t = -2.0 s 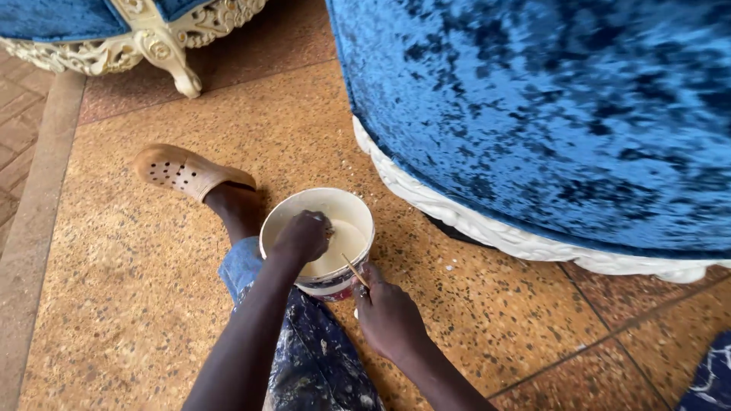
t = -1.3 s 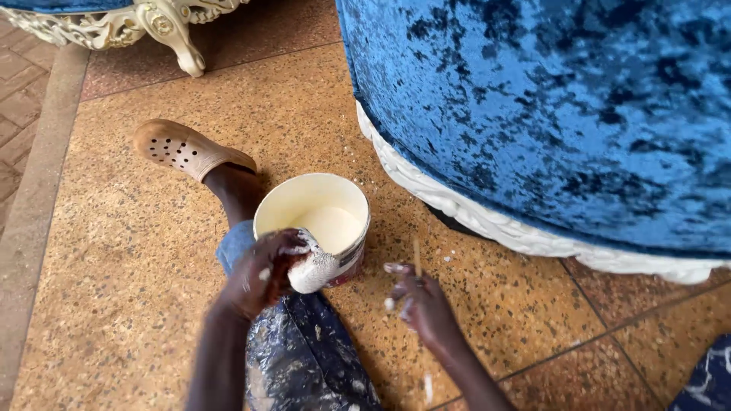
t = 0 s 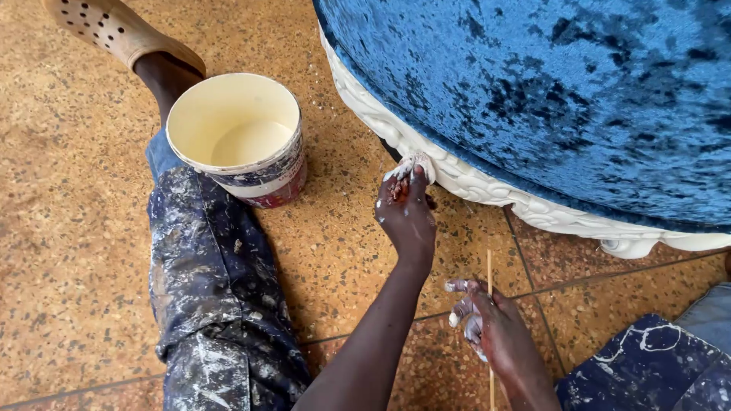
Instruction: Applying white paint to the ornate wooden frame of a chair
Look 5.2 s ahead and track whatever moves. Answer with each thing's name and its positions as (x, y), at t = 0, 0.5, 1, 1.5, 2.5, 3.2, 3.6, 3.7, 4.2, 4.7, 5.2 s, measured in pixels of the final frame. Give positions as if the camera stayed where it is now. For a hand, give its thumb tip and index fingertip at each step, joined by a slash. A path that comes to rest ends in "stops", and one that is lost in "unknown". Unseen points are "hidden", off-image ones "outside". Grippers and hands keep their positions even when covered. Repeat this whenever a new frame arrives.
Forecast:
paint-soaked sponge: (416, 168) (416, 168) (365, 112) (377, 135) (394, 157) (428, 173) (426, 169) (416, 170) (456, 193) (447, 208) (499, 221)
thin wooden stick with white tip: (491, 331) (472, 290) (469, 270) (459, 260) (473, 281) (487, 286) (490, 288) (502, 292) (523, 346) (535, 346) (546, 363)
left hand: (419, 173)/(417, 174) (416, 171)/(411, 164) (374, 122)/(368, 108) (382, 140)/(380, 137) (397, 164)/(398, 170) (427, 190)/(429, 172) (424, 180)/(424, 177) (410, 173)/(413, 175) (459, 201)/(453, 197) (459, 213)/(454, 213) (505, 226)/(499, 227)
right hand: (474, 288)/(452, 292) (458, 271)/(435, 274) (452, 270)/(432, 273) (446, 269)/(425, 273) (457, 284)/(432, 288) (469, 289)/(442, 293) (474, 289)/(445, 290) (484, 291)/(454, 293) (517, 314)/(482, 309) (532, 317)/(495, 310) (551, 325)/(518, 311)

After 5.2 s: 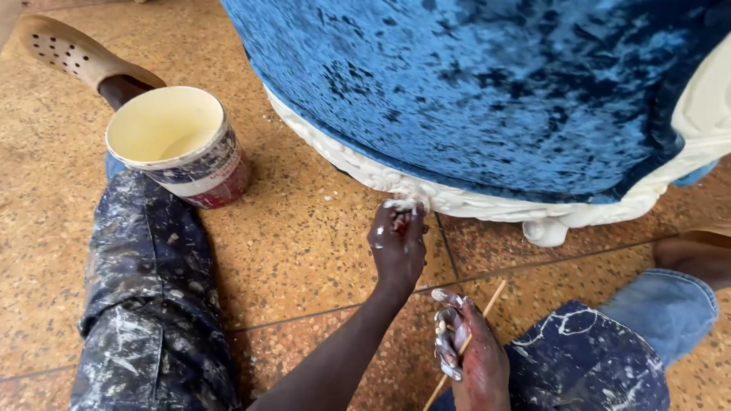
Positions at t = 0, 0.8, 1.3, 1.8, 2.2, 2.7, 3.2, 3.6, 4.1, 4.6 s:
paint-soaked sponge: (409, 203) (398, 200) (481, 222) (506, 229) (492, 224) (521, 226) (472, 216) (570, 206) (498, 220) (461, 217)
thin wooden stick with white tip: (466, 344) (477, 342) (503, 352) (527, 344) (532, 348) (525, 348) (526, 354) (524, 347) stops
left hand: (414, 207)/(410, 209) (408, 220)/(405, 202) (482, 244)/(488, 221) (498, 252)/(508, 232) (499, 251)/(511, 229) (509, 245)/(527, 227) (483, 228)/(484, 207) (573, 238)/(570, 206) (496, 235)/(499, 212) (467, 222)/(458, 220)
right hand: (470, 305)/(442, 295) (485, 302)/(455, 292) (522, 314)/(492, 299) (563, 301)/(543, 290) (573, 304)/(554, 294) (566, 305)/(549, 298) (568, 309)/(549, 298) (558, 308)/(543, 300) (561, 307)/(540, 297) (558, 307)/(535, 295)

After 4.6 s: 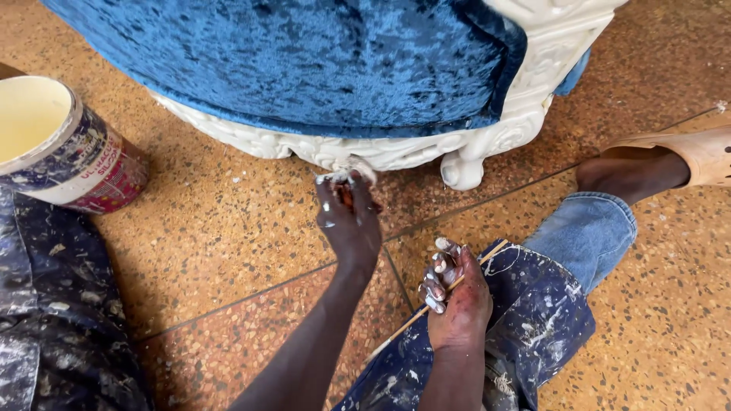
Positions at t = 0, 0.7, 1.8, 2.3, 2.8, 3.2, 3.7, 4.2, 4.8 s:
paint-soaked sponge: (356, 174) (464, 158) (180, 231) (143, 234) (146, 239) (162, 239) (156, 245) (142, 241) (148, 229)
thin wooden stick with white tip: (439, 300) (444, 300) (337, 278) (276, 270) (257, 268) (249, 284) (253, 282) (249, 275) (213, 269)
left hand: (362, 178)/(354, 177) (459, 190)/(449, 147) (190, 243)/(189, 234) (142, 241)/(154, 238) (142, 241)/(160, 242) (157, 247)/(167, 235) (146, 246)/(163, 242) (132, 240)/(128, 217) (148, 236)/(158, 229)
right hand: (470, 251)/(447, 243) (474, 254)/(453, 246) (364, 231)/(343, 226) (269, 210)/(254, 215) (262, 210)/(247, 219) (251, 216)/(237, 230) (256, 218)/(242, 229) (253, 209)/(240, 221) (206, 198)/(192, 213)

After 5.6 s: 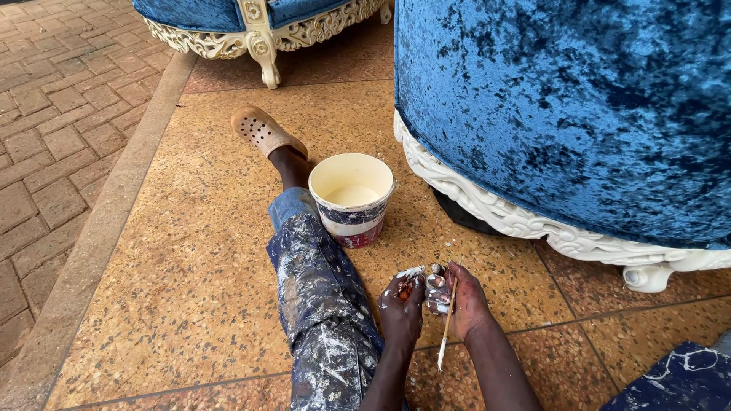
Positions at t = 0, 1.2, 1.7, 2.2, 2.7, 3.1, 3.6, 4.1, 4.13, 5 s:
paint-soaked sponge: (410, 279) (416, 281) (417, 281) (411, 274) (416, 271) (418, 269) (383, 224) (356, 182) (357, 183) (344, 209)
thin wooden stick with white tip: (448, 321) (459, 325) (466, 327) (467, 315) (465, 318) (479, 321) (460, 298) (407, 228) (405, 226) (390, 243)
left hand: (423, 284)/(413, 277) (421, 283)/(422, 283) (426, 287)/(421, 286) (425, 287)/(418, 285) (409, 277)/(433, 282) (426, 284)/(429, 279) (390, 229)/(371, 217) (355, 180)/(352, 180) (355, 183)/(354, 184) (358, 197)/(349, 203)
right hand: (452, 265)/(440, 272) (460, 271)/(452, 275) (461, 271)/(456, 278) (467, 274)/(458, 278) (466, 273)/(458, 279) (476, 269)/(474, 278) (447, 244)/(442, 262) (396, 213)/(391, 217) (395, 212)/(391, 216) (389, 213)/(379, 213)

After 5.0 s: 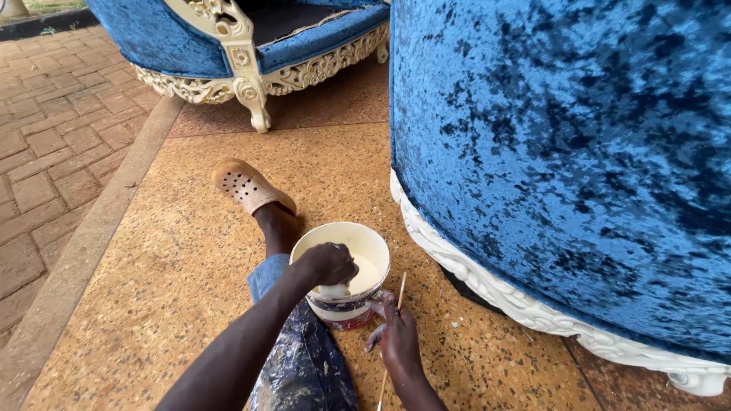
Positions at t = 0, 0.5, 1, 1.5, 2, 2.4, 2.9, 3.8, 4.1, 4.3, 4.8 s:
paint-soaked sponge: (335, 288) (334, 285) (350, 314) (391, 328) (412, 352) (424, 366) (450, 403) outside (599, 410) outside outside
thin wooden stick with white tip: (391, 340) (389, 353) (431, 374) (470, 376) outside outside outside outside outside outside outside
left hand: (350, 274)/(340, 279) (346, 271)/(331, 269) (345, 290)/(343, 302) (378, 324)/(388, 331) (403, 345)/(408, 355) (412, 363)/(418, 363) (439, 397)/outside outside/(596, 366) outside/(592, 366) outside/(590, 372) outside/(606, 375)
right hand: (388, 302)/(376, 297) (396, 295)/(377, 296) (428, 316)/(404, 319) (463, 381)/(463, 381) (494, 394)/(482, 406) (506, 397)/(494, 410) (561, 409)/outside outside outside outside outside

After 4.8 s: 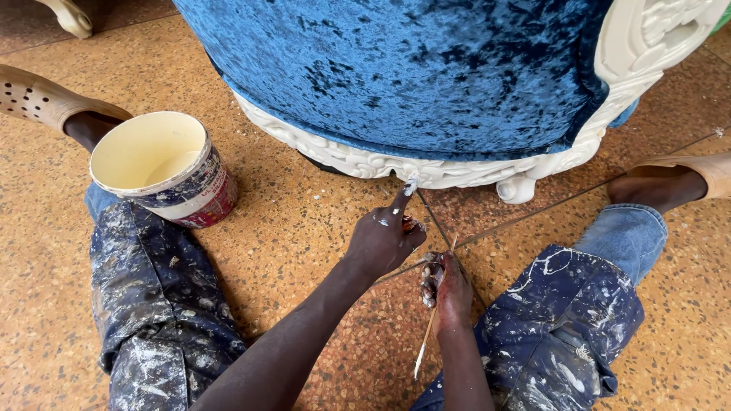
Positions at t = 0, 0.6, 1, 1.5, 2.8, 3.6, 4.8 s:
paint-soaked sponge: (411, 224) (377, 218) (377, 227) (361, 225) (270, 254) (272, 248) (253, 247)
thin wooden stick with white tip: (435, 308) (432, 305) (430, 308) (418, 311) (346, 294) (338, 283) (315, 296)
left hand: (425, 237)/(410, 191) (390, 228)/(373, 195) (388, 234)/(372, 208) (373, 235)/(356, 203) (281, 257)/(283, 255) (277, 257)/(281, 245) (247, 244)/(238, 228)
right hand: (450, 253)/(434, 262) (444, 253)/(427, 262) (439, 252)/(418, 265) (421, 255)/(404, 264) (332, 228)/(321, 246) (327, 231)/(315, 250) (281, 224)/(286, 240)

